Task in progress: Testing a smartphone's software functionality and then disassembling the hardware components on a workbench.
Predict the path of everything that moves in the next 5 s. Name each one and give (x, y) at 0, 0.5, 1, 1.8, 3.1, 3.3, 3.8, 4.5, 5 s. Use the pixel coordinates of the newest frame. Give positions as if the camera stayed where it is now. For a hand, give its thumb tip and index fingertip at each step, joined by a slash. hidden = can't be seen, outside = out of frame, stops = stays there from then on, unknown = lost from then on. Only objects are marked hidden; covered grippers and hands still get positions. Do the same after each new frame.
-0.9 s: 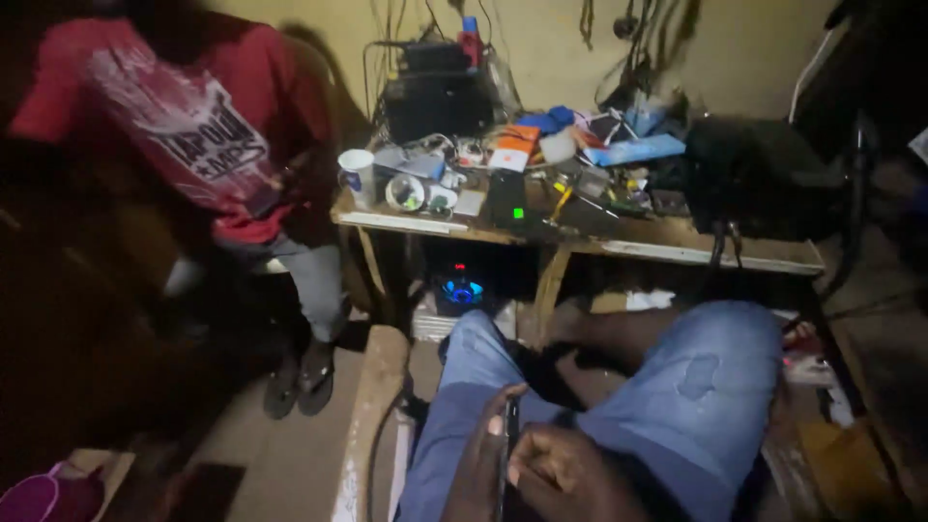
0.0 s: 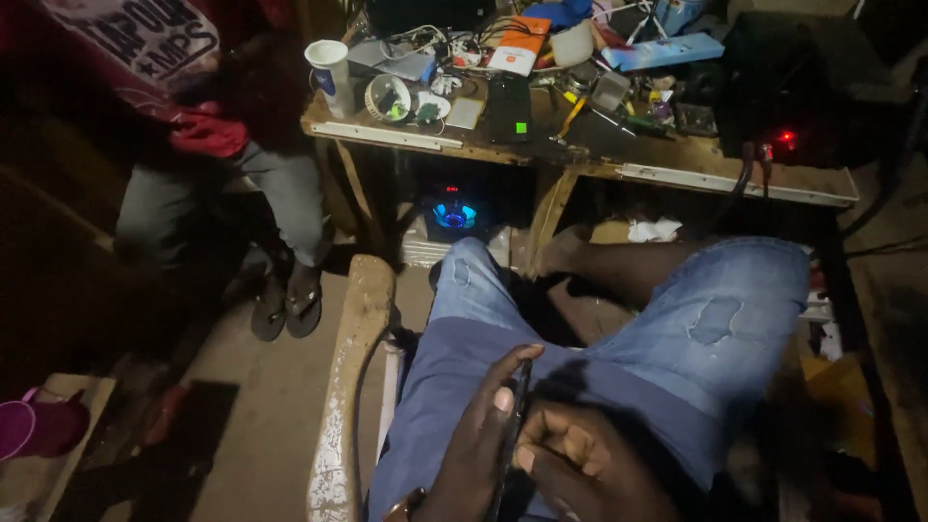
thin black smartphone body: (512, 435) (509, 437) (508, 445) (510, 443) (511, 452) (513, 451) (530, 293) (525, 156) (533, 122)
left hand: (503, 387)/(537, 350) (508, 380)/(546, 348) (514, 381)/(570, 367) (513, 382)/(568, 365) (514, 390)/(552, 363) (513, 391)/(551, 363) (531, 235)/(550, 227) (522, 114)/(539, 120) (531, 91)/(545, 102)
right hand: (517, 453)/(536, 468) (519, 447)/(514, 454) (508, 456)/(504, 460) (510, 450)/(509, 464) (514, 472)/(518, 487) (514, 471)/(518, 487) (540, 285)/(542, 294) (531, 155)/(533, 177) (539, 118)/(531, 138)

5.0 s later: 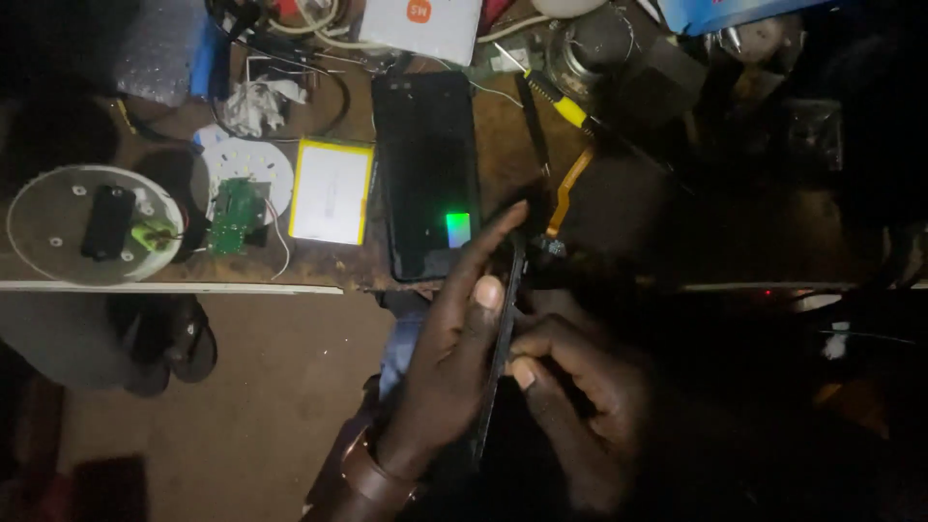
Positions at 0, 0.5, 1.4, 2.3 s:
left hand: (492, 275)/(520, 207) (501, 271)/(527, 204) (497, 277)/(525, 209) (509, 273)/(539, 213)
right hand: (519, 362)/(496, 378) (531, 358)/(503, 378) (534, 354)/(509, 384) (522, 378)/(508, 400)

